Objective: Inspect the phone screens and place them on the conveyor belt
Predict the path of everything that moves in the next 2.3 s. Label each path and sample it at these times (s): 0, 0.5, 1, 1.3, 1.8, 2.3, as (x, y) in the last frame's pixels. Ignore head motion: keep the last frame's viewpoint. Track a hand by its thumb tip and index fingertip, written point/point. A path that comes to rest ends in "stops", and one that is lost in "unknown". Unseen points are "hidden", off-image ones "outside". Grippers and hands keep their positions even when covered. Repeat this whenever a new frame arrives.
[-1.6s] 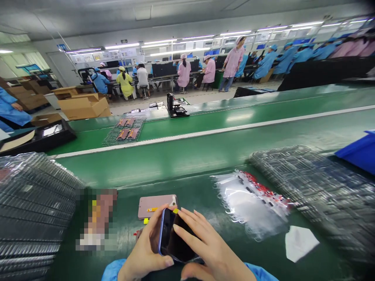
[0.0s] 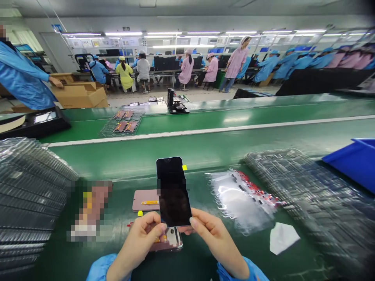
blue phone with black screen and yellow tab: (174, 192) (174, 193) (173, 196) (159, 215) (175, 237) (176, 240)
left hand: (169, 223)/(162, 232) (165, 224)/(161, 233) (169, 233)/(166, 236) (144, 198)/(150, 193) (164, 214)/(171, 221) (167, 219)/(171, 229)
right hand: (189, 220)/(178, 209) (193, 216)/(179, 211) (187, 217)/(178, 212) (180, 231)/(172, 239) (188, 199)/(178, 207) (187, 201)/(188, 215)

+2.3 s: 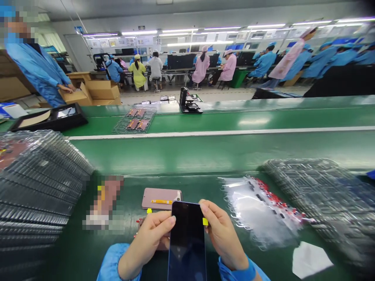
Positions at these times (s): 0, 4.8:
blue phone with black screen and yellow tab: (187, 242) (103, 152)
right hand: (200, 204)/(200, 218) (259, 172)/(260, 175)

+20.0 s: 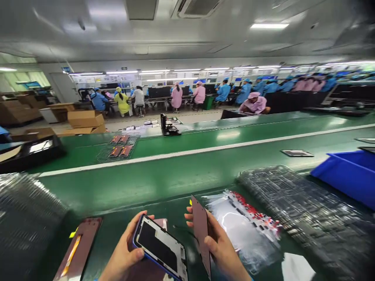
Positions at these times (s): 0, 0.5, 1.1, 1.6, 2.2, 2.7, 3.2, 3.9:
copper-backed phone screen panel: (201, 234) (169, 248) (165, 268) (166, 268) (167, 270) (169, 272) (166, 271) (159, 262)
blue phone housing frame: (161, 247) (151, 268) (150, 273) (151, 272) (152, 273) (155, 272) (157, 270) (156, 263)
left hand: (140, 248)/(145, 212) outside/(154, 228) outside/(161, 232) outside/(161, 231) outside/(161, 231) outside/(160, 234) outside/(158, 233) (142, 223)/(150, 224)
right hand: (207, 239)/(194, 208) outside/(172, 238) outside/(165, 249) outside/(165, 249) outside/(163, 251) outside/(162, 253) outside/(160, 252) (175, 257)/(174, 280)

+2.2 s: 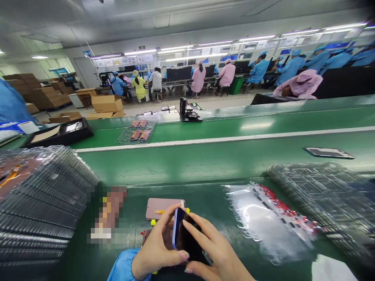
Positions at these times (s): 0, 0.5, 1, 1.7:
copper-backed phone screen panel: (191, 238) (192, 240) (189, 239) (181, 231)
left hand: (189, 258)/(182, 206) (187, 266)/(180, 208) (183, 266)/(179, 208) (164, 197)/(171, 199)
right hand: (187, 268)/(184, 223) (187, 268)/(184, 224) (185, 279)/(182, 223) (195, 230)/(193, 247)

